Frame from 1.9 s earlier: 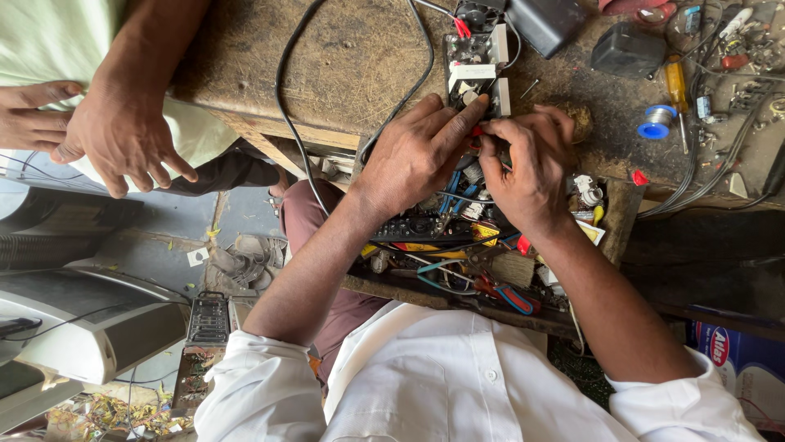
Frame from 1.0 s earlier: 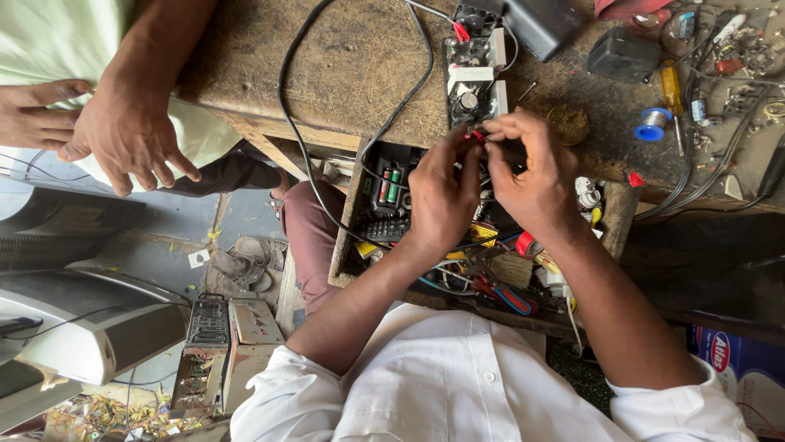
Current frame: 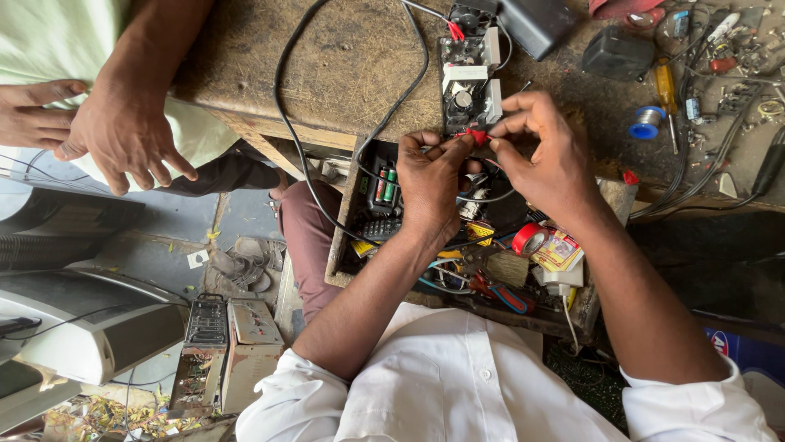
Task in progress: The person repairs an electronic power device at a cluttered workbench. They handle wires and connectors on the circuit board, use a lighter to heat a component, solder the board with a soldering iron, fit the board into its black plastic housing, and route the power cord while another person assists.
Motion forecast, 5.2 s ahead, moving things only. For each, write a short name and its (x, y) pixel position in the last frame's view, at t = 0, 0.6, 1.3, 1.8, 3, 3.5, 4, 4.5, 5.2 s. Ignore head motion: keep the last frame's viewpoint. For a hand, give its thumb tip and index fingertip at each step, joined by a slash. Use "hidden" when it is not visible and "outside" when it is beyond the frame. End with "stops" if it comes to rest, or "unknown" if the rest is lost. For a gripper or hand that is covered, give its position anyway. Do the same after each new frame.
circuit board in black base with white parts: (471, 79) (471, 79) (471, 79) (471, 79) (474, 75) (474, 75) (477, 74) (475, 66) (474, 57)
gray power cord with strain relief: (357, 155) (358, 155) (365, 154) (364, 156) (363, 155) (361, 156) (362, 157) (360, 149) (366, 135)
left hand: (465, 134)/(437, 138) (470, 138)/(444, 140) (480, 138)/(471, 133) (471, 141)/(471, 130) (465, 132)/(464, 143) (474, 141)/(471, 131) (471, 138)/(470, 131) (470, 140)/(480, 125) (472, 138)/(486, 118)
right hand: (498, 142)/(511, 104) (489, 136)/(512, 110) (498, 119)/(521, 107) (495, 117)/(520, 106) (478, 128)/(501, 115) (485, 129)/(505, 104) (484, 151)/(501, 128) (491, 139)/(503, 128) (494, 138)/(515, 126)

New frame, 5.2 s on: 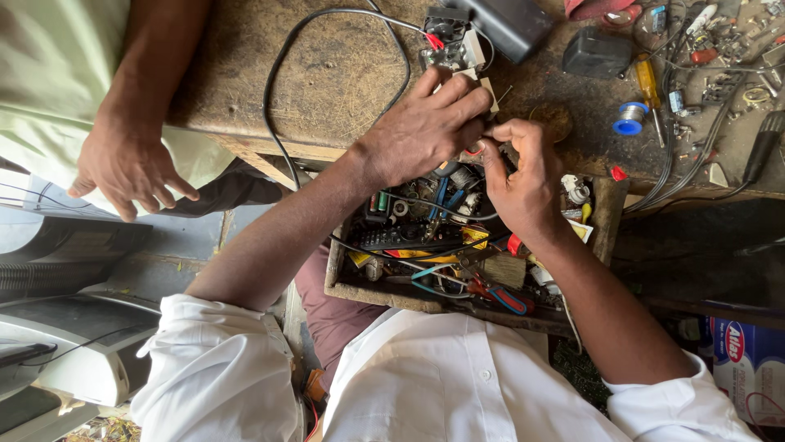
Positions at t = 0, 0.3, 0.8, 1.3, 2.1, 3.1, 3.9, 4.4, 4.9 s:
circuit board in black base with white parts: (456, 66) (458, 71) (457, 74) (461, 74) (469, 80) (471, 78) (469, 78) (463, 116) (469, 98)
gray power cord with strain relief: (357, 145) (364, 138) (349, 160) stops
left hand: (461, 144)/(474, 125) (464, 148)/(479, 127) (461, 155)/(464, 134) (461, 157)/(468, 130) (486, 149)/(478, 138) (485, 154)/(478, 138) (480, 156)/(471, 141) (483, 153)/(471, 141) (438, 171)/(424, 145)
right hand: (482, 144)/(502, 131) (490, 138)/(500, 126) (477, 146)/(494, 115) (477, 143)/(495, 121) (496, 131)/(499, 130) (496, 131)/(491, 122) (486, 138)/(473, 128) (491, 143)/(483, 136) (555, 208)/(564, 201)

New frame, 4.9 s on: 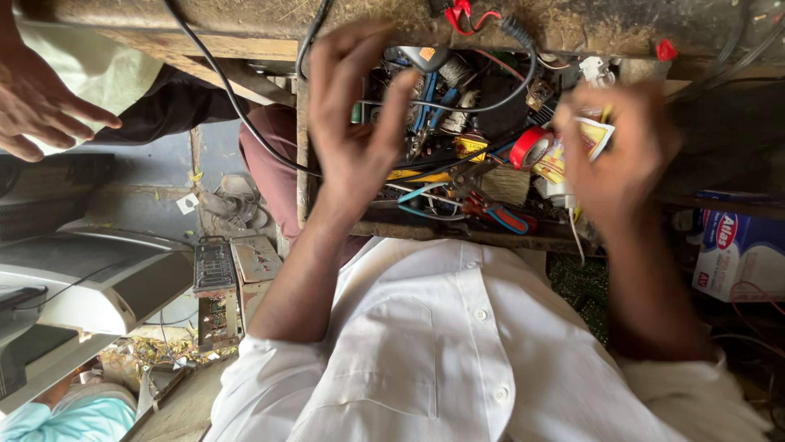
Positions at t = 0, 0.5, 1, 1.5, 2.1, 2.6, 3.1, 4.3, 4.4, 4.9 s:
yellow matchbox: (471, 149) (471, 149) (487, 136) (491, 134) (463, 153) (455, 153) (450, 159) (463, 162) (460, 168) (462, 137)
matchstick: hidden hidden hidden hidden hidden hidden hidden (472, 179) (498, 169) (529, 142)
left hand: (410, 73)/(387, 36) (428, 166)/(420, 130) (424, 152)/(418, 127) (472, 150)/(486, 111) (457, 148)/(465, 127) (444, 142)/(449, 132) (433, 123)/(448, 136) (442, 116)/(490, 148) (445, 118)/(484, 151) (475, 154)/(475, 107)
right hand: (563, 107)/(576, 98) (476, 147)/(486, 135) (486, 147)/(499, 132) (496, 156)/(507, 100) (463, 180)/(479, 126) (465, 180)/(477, 157) (446, 199)/(460, 170) (477, 185)/(484, 177) (504, 165)/(519, 150) (520, 139)/(529, 122)

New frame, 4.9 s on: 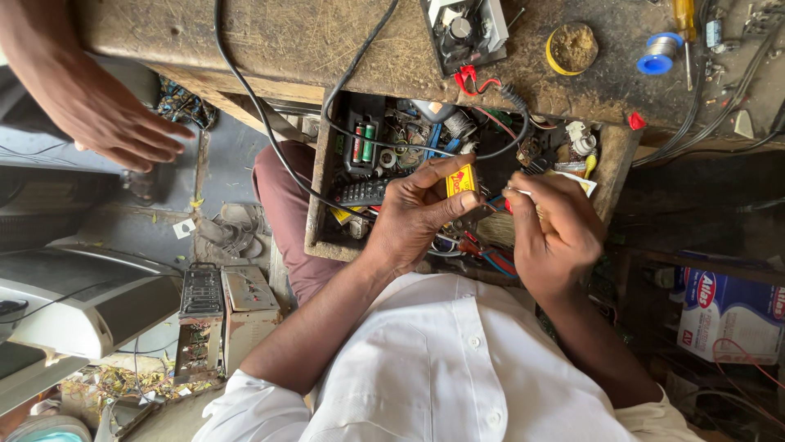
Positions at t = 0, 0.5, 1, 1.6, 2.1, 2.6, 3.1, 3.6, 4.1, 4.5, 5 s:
yellow matchbox: (461, 183) (473, 196) hidden hidden hidden hidden hidden hidden (474, 195) stops
matchstick: (520, 192) (528, 162) (566, 92) (496, 71) (482, 69) (484, 68) (483, 67) (485, 65) (521, 47) (517, 51) (518, 53)
left hand: (472, 199)/(473, 159) (489, 220)/(469, 172) (535, 138)/(501, 115) (510, 145)/(489, 158) (513, 147)/(496, 148) (514, 148)/(497, 151) (514, 149)/(499, 150) (514, 146)/(495, 151) (489, 83)/(469, 70) (477, 84)/(468, 86) (484, 77)/(466, 77)
right hand: (512, 189)/(520, 175) (543, 170)/(544, 156) (585, 106)/(589, 92) (508, 74)/(511, 60) (493, 70)/(497, 58) (496, 68)/(498, 57) (496, 66)/(499, 57) (497, 62)/(499, 54) (536, 47)/(535, 43) stops

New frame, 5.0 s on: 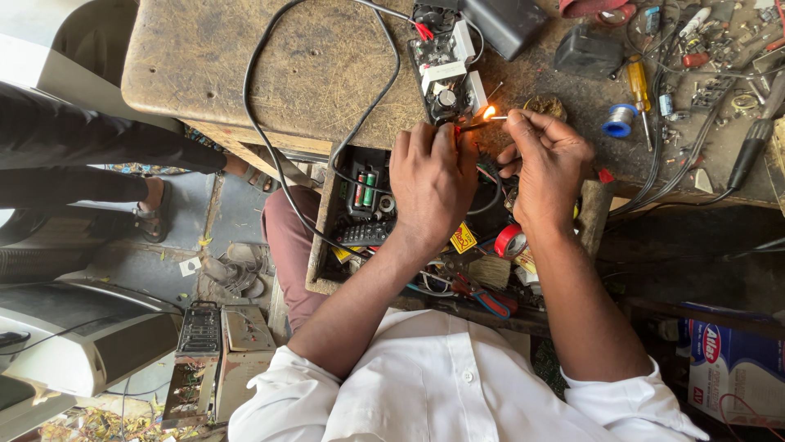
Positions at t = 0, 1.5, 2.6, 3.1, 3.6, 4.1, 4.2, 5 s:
matchstick: (498, 118) (490, 125) (493, 138) (518, 131) (481, 139) stops
left hand: (468, 137)/(453, 137) (475, 151)/(461, 154) (490, 151)/(500, 172) (530, 175)/(517, 190) (508, 198)/(495, 182) (512, 203)/(500, 182) (512, 203)/(500, 182) (513, 207)/(504, 189)
right hand: (512, 117)/(512, 112) (499, 132)/(502, 124) (505, 147)/(521, 141) (528, 135)/(557, 121) (493, 143)/(510, 123) (487, 148)/(506, 122) (486, 148)/(506, 123) (495, 141)/(512, 122)

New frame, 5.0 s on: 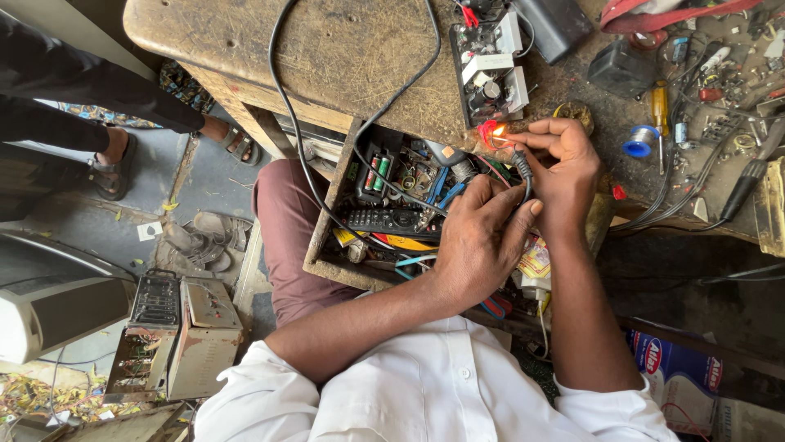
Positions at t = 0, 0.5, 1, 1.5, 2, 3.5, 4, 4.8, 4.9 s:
matchstick: (504, 138) (552, 124) (551, 133) (557, 132) (553, 138) (545, 144) (518, 117) (507, 120) (507, 120)
left hand: (535, 211)/(527, 192) (469, 167)/(484, 137) (462, 154)/(490, 140) (468, 158)/(485, 138) (462, 152)/(492, 132) (472, 123)/(483, 72) (502, 160)/(488, 150) (500, 167)/(489, 139) (499, 168)/(488, 139)
right hand: (514, 143)/(535, 127) (558, 135)/(592, 123) (556, 138)/(588, 134) (562, 139)/(598, 128) (557, 144)/(593, 133) (550, 150)/(581, 140) (524, 123)/(558, 97) (515, 124)/(552, 105) (514, 126)/(550, 103)

